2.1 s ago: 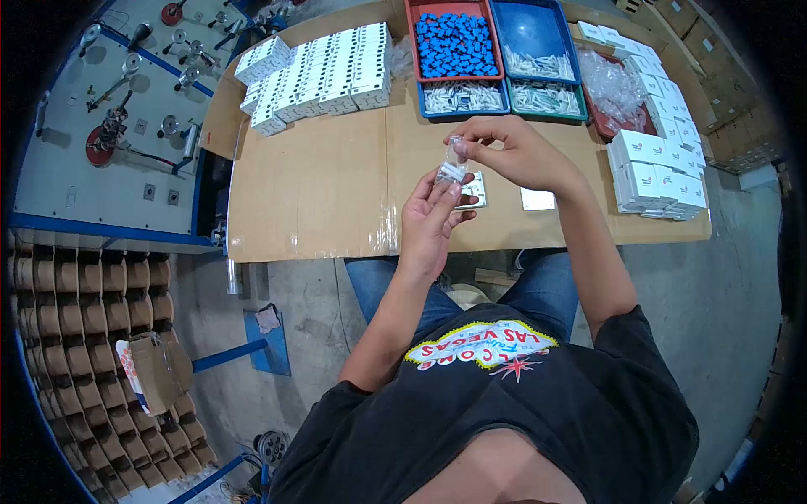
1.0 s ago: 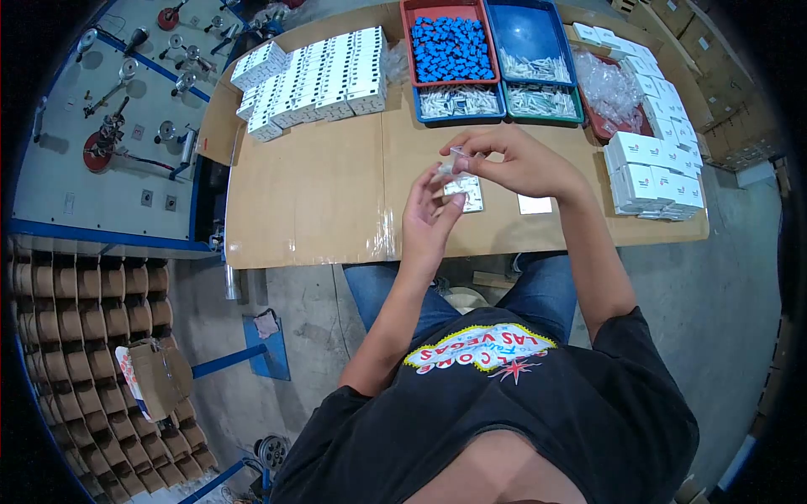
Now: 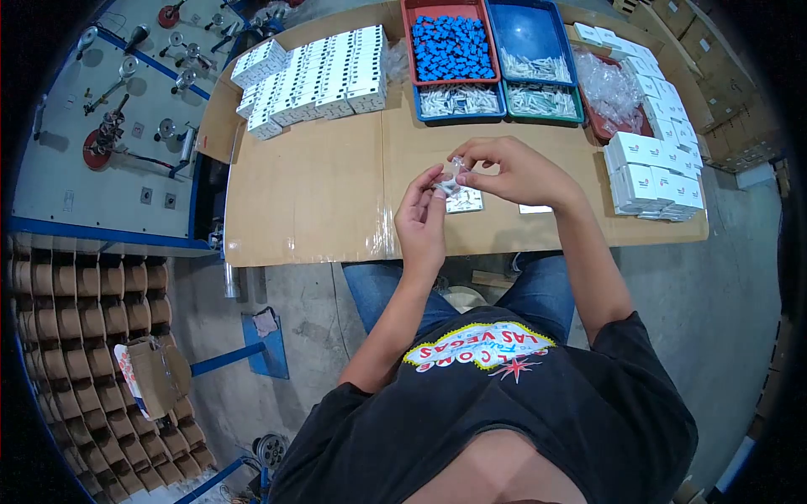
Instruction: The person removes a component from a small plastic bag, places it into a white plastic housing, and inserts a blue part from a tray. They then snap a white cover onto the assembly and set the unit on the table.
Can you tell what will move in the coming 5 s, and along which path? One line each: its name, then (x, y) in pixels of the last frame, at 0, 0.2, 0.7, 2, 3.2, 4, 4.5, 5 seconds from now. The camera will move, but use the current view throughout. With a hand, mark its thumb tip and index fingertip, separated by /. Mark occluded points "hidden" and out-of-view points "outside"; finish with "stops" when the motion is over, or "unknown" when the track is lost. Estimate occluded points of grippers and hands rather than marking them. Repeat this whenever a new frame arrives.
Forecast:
small clear plastic bag of parts: (450, 178) (450, 179) (448, 182) (446, 196) (451, 190) (434, 213) (434, 211) (431, 195)
thin white plastic sleeve: hidden hidden hidden hidden hidden hidden (559, 91) (520, 141)
left hand: (448, 191)/(438, 166) (441, 186)/(440, 168) (443, 188)/(433, 169) (439, 188)/(444, 176) (459, 194)/(452, 179) (442, 213)/(429, 196) (444, 213)/(431, 194) (407, 180)/(442, 168)
right hand: (461, 182)/(466, 178) (459, 183)/(464, 183) (456, 183)/(452, 180) (458, 202)/(442, 199) (474, 183)/(467, 179) (563, 106)/(568, 107) (554, 92)/(559, 92) (525, 139)/(517, 131)

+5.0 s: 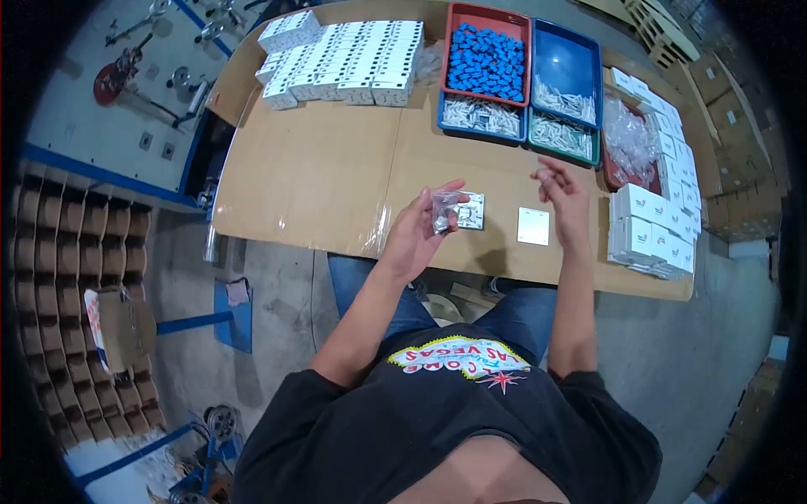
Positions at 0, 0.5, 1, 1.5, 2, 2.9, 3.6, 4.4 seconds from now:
small clear plastic bag of parts: (443, 209) (450, 221) (459, 227) (460, 226) (461, 218) (464, 221) stops
thin white plastic sleeve: (538, 174) (488, 198) (463, 212) hidden hidden hidden hidden hidden
left hand: (422, 189)/(458, 184) (429, 208)/(462, 193) (444, 216)/(473, 206) (439, 206)/(468, 207) (448, 210)/(459, 204) (453, 212)/(459, 208) (459, 218)/(464, 213) (450, 217)/(452, 213)
right hand: (544, 174)/(538, 163) (516, 206)/(511, 196) (482, 212)/(478, 205) (475, 222)/(478, 213) (479, 219)/(482, 210) (477, 216)/(477, 211) (476, 216)/(477, 213) (470, 221)/(470, 214)

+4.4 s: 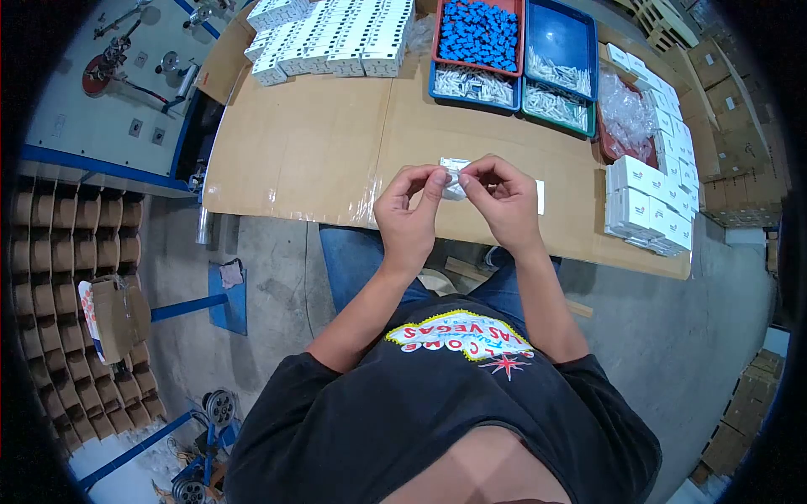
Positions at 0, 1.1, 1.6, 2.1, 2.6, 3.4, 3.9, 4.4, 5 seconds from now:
small clear plastic bag of parts: (453, 185) (454, 198) (460, 246) (457, 180) stops
left hand: (440, 175)/(442, 171) (452, 185)/(452, 177) (449, 230)/(456, 239) (454, 181)/(453, 175) (451, 186)/(452, 180) (451, 188)/(456, 181) (453, 197)/(450, 185) (451, 205)/(451, 186) (458, 208)/(439, 159)
right hand: (461, 179)/(461, 173) (461, 190)/(462, 186) (472, 238)/(464, 233) (465, 182)/(466, 175) (469, 187)/(467, 181) (472, 183)/(471, 181) (473, 191)/(471, 189) (475, 197)/(473, 193) (480, 185)/(474, 182)

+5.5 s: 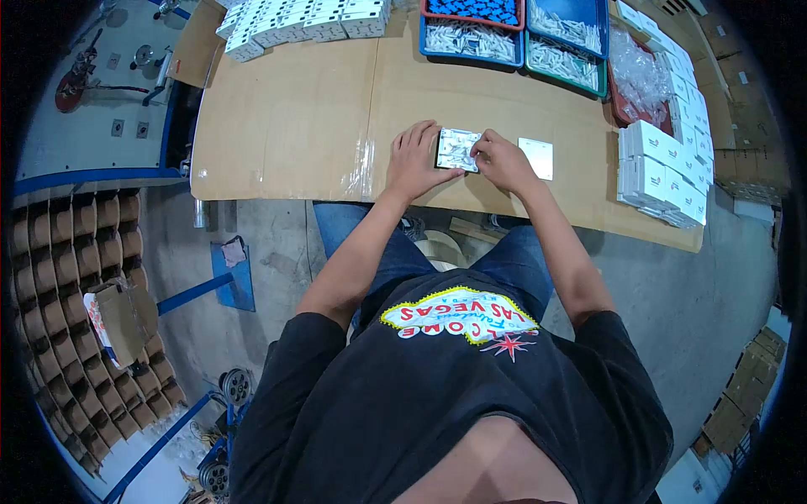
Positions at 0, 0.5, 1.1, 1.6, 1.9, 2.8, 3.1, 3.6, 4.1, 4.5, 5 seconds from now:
small clear plastic bag of parts: (459, 151) (456, 152) (456, 152) (456, 152) (456, 152) (456, 152) (456, 152) (456, 152) (456, 152) (456, 152) (430, 169)
white square plastic housing: (459, 150) (456, 150) (456, 150) (456, 150) (456, 150) (456, 150) (456, 150) (456, 150) (456, 150) (456, 150) (429, 173)
white square plastic cover: (536, 159) (536, 159) (536, 159) (536, 159) (536, 159) (536, 159) (536, 159) (536, 159) (536, 159) (534, 157) (547, 172)
small blue plastic connector: hidden hidden hidden outside outside (443, 133) (439, 133) (440, 133) (440, 134) (440, 134) (424, 157)
left hand: (461, 175)/(438, 126) (463, 173)/(435, 125) (461, 166)/(433, 124) (460, 166)/(433, 123) (462, 167)/(434, 125) (458, 170)/(432, 125) (456, 170)/(432, 125) (457, 170)/(433, 124) (458, 170)/(434, 125) (462, 171)/(434, 126) (421, 181)/(428, 159)
right hand: (480, 160)/(476, 157) (486, 80)/(483, 75) outside outside outside (448, 142)/(448, 128) (444, 144)/(444, 130) (445, 145)/(444, 130) (465, 159)/(469, 132) (533, 170)/(558, 165) (558, 167)/(561, 157)

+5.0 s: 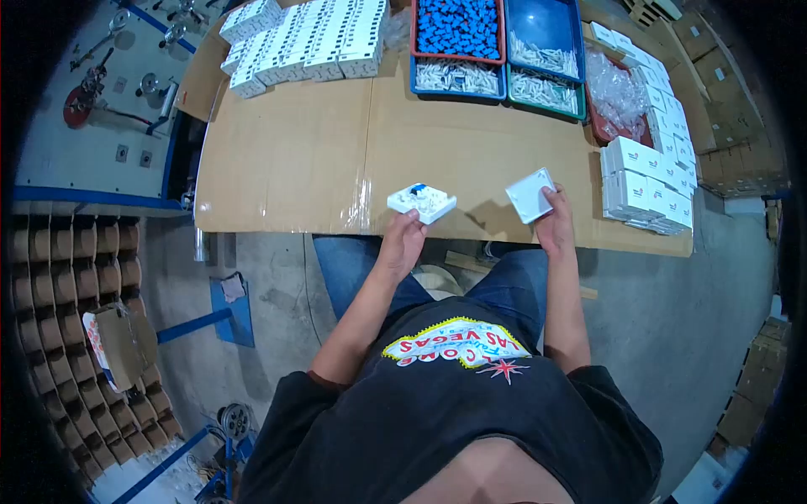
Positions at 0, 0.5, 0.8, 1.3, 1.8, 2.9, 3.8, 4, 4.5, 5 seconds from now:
small clear plastic bag of parts: (424, 200) (432, 219) (435, 221) hidden hidden hidden hidden hidden hidden hidden
white square plastic housing: (422, 204) (432, 219) (435, 221) (436, 222) (437, 223) (443, 221) (435, 232) (439, 229) stops
white square plastic cover: (532, 195) (502, 191) (489, 194) (440, 216) (442, 218) (449, 216) (439, 227) (442, 225) (442, 221) (439, 215)
small blue plastic connector: (417, 189) (450, 208) (449, 211) hidden hidden hidden hidden hidden hidden hidden
left hand: (416, 211)/(421, 191) (404, 209)/(441, 193) (407, 202)/(446, 191) (409, 203)/(441, 197) (412, 202)/(444, 198) (412, 194)/(452, 194) (403, 203)/(438, 191) (393, 192)/(451, 195) (390, 196)/(451, 195) (390, 201)/(450, 199)
right hand: (542, 189)/(545, 181) (530, 177)/(496, 159) (502, 190)/(476, 163) (431, 246)/(424, 202) (432, 248)/(424, 207) (438, 244)/(431, 202) (429, 249)/(421, 216) (435, 259)/(423, 206) (445, 247)/(430, 209) (440, 233)/(429, 198)

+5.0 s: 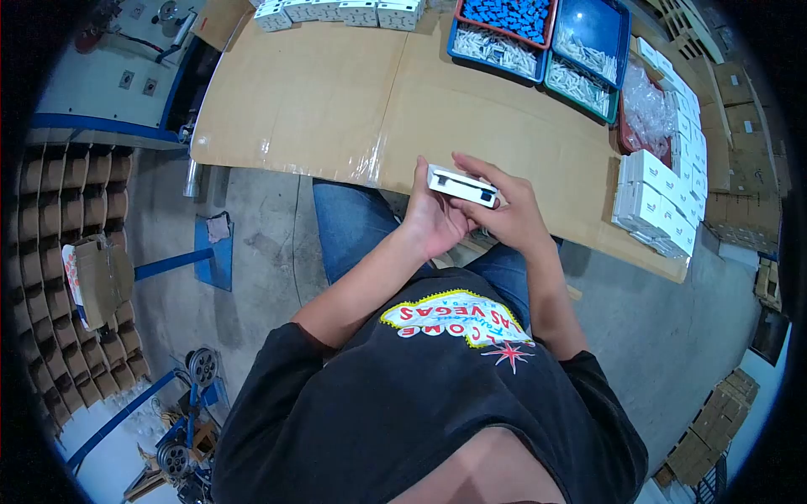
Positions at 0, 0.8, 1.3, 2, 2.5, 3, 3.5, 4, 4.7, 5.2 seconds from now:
white square plastic cover: (463, 179) (462, 188) (464, 189) (470, 191) (469, 193) (469, 195) (478, 179) (464, 183) (468, 193) (466, 182)
left hand: (412, 155)/(475, 165) (450, 205)/(451, 176) (450, 206)/(451, 178) (456, 207)/(461, 184) (455, 208)/(460, 184) (454, 213)/(464, 182) (464, 198)/(447, 148) (440, 171)/(446, 153) (466, 218)/(470, 194) (453, 179)/(453, 162)
right hand: (463, 198)/(459, 159) (467, 214)/(462, 180) (469, 215)/(464, 181) (469, 217)/(468, 185) (468, 219)/(469, 184) (469, 222)/(472, 185) (473, 210)/(482, 173) (466, 223)/(473, 180) (478, 209)/(487, 183) (470, 202)/(491, 164)

